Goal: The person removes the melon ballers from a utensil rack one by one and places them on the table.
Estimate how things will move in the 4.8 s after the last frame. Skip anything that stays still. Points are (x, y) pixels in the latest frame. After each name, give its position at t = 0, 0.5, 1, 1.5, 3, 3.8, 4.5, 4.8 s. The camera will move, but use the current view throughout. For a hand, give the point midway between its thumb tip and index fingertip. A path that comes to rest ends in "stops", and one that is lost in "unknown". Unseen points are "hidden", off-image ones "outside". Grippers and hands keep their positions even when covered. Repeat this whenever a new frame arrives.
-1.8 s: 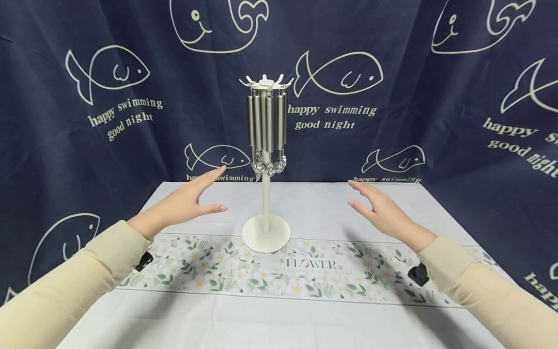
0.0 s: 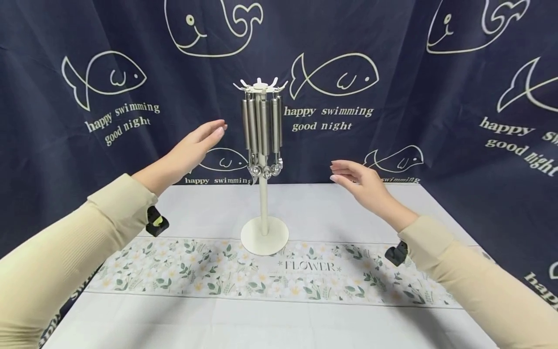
left hand: (228, 125) (229, 111) (236, 100) (242, 90) (246, 82) stops
right hand: (337, 170) (325, 168) (317, 157) (307, 149) (283, 133) (283, 131) (285, 125) (287, 124)

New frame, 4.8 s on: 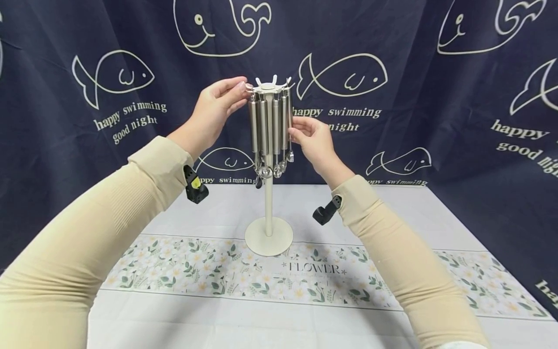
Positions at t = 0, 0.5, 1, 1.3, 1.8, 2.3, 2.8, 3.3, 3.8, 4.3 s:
steel melon baller: (290, 121) (297, 116) (303, 119) (305, 124) (309, 135) (311, 147) (317, 156) (320, 164) (321, 177) (317, 186)
right hand: (294, 124) (300, 121) (305, 126) (307, 130) (312, 140) (314, 150) (321, 159) (323, 165) (325, 177) (321, 186)

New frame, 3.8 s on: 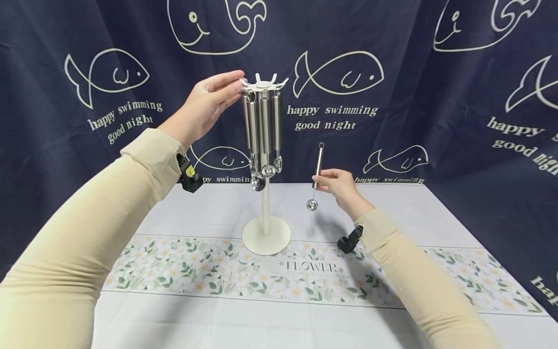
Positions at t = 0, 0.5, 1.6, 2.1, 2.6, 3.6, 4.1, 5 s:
steel melon baller: (317, 175) (314, 185) (308, 204) (309, 211) (307, 216) (306, 220) stops
right hand: (321, 176) (317, 185) (314, 203) (314, 209) (313, 214) (313, 218) (313, 219) (314, 203)

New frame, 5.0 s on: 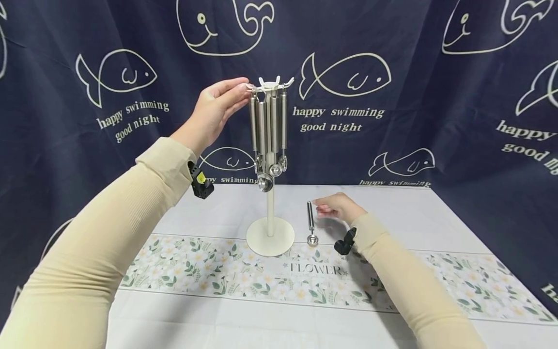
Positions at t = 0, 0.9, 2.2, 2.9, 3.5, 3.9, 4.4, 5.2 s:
steel melon baller: hidden hidden (284, 131) (286, 131) (287, 128) (290, 122) (296, 121) (305, 130)
right hand: (319, 205) (314, 175) (302, 134) (291, 124) (292, 121) (293, 120) (302, 119) (310, 128)

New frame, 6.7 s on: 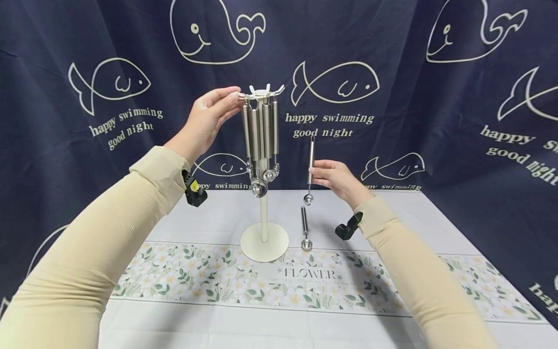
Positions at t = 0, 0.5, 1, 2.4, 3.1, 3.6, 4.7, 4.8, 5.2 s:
steel melon baller: (310, 169) (315, 178) (317, 189) (319, 215) (317, 222) (317, 226) stops
right hand: (315, 168) (319, 176) (322, 187) (324, 212) (322, 218) (323, 223) stops

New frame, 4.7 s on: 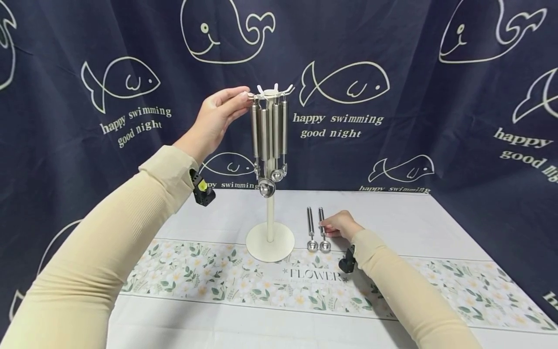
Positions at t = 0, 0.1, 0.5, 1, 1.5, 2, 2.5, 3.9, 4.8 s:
steel melon baller: hidden hidden hidden hidden hidden hidden hidden (286, 136) (296, 127)
right hand: (328, 225) (328, 225) (328, 225) (330, 223) (327, 214) (317, 201) (308, 181) (291, 138) (300, 129)

